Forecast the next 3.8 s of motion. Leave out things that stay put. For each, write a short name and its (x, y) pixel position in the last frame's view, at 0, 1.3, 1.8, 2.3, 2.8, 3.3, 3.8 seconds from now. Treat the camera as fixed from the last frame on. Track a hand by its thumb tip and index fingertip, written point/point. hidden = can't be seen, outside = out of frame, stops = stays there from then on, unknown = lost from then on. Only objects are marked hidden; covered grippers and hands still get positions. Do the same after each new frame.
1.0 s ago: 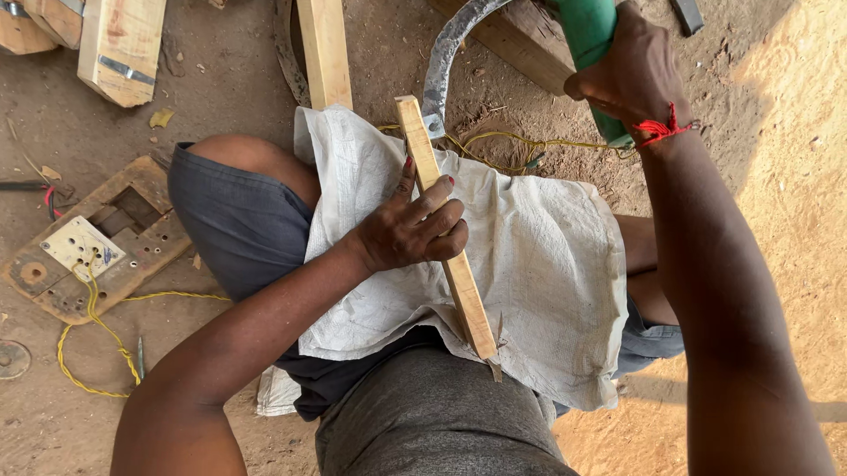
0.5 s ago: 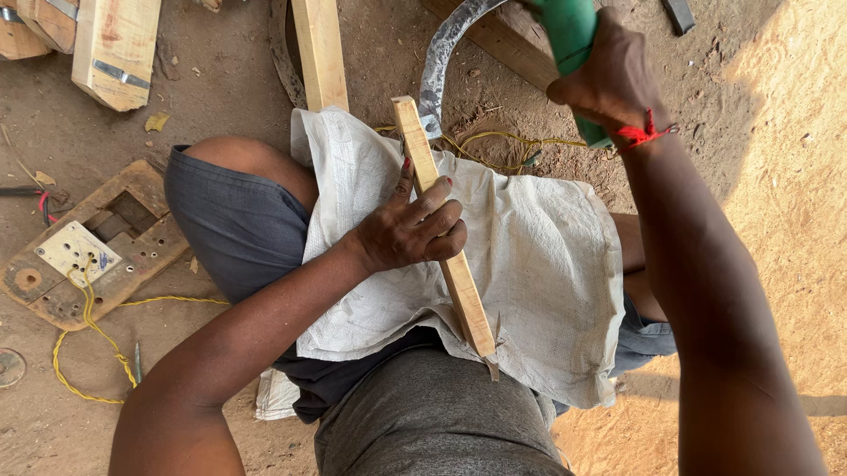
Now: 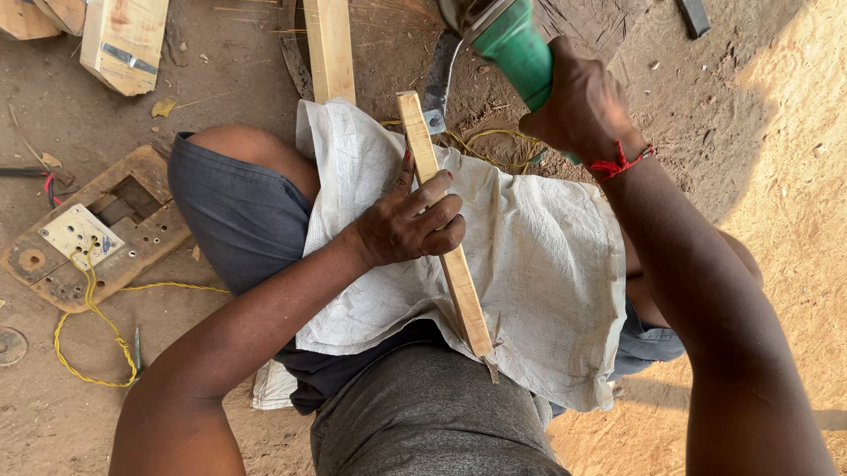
green angle grinder: (513, 46) (584, 33) (481, 86) (537, 29) (687, 41) outside outside
wooden board with curved metal blade: (443, 225) (431, 229) (149, 23) (113, 1) outside outside outside
left hand: (459, 221)/(453, 222) (441, 212)/(435, 198) (284, 41)/(230, 13) (247, 22)/outside outside outside outside
right hand: (540, 117)/(556, 61) (565, 102)/(595, 55) (495, 167)/(498, 104) (538, 100)/(559, 45) (637, 116)/(660, 76) (776, 120)/(796, 82) (774, 138)/(784, 113)

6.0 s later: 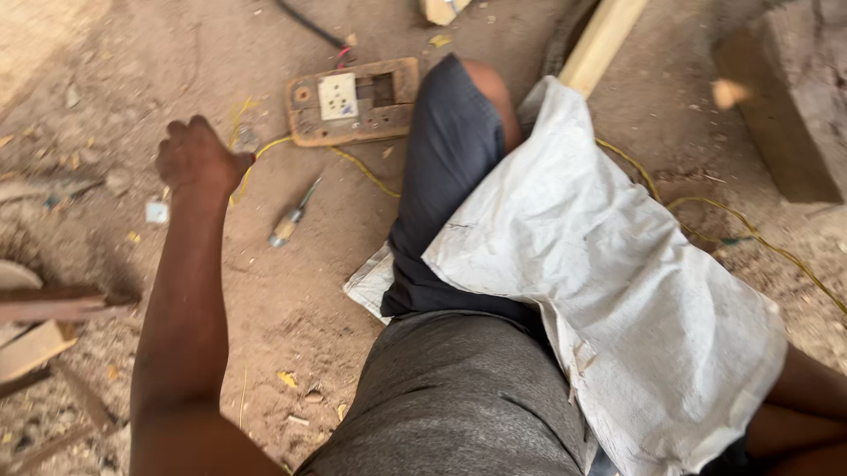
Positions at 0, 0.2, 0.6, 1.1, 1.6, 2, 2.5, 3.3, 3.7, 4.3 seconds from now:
yellow electrical wire: (251, 156) (288, 155) stops
left hand: (253, 158)/(208, 136) (363, 174)/(333, 123) (447, 205)/(411, 151) (444, 206)/(410, 155) (441, 208)/(407, 158) (439, 208)/(406, 159) (438, 209)/(405, 159) (436, 210)/(403, 160) (442, 207)/(412, 160) (455, 217)/(422, 156)

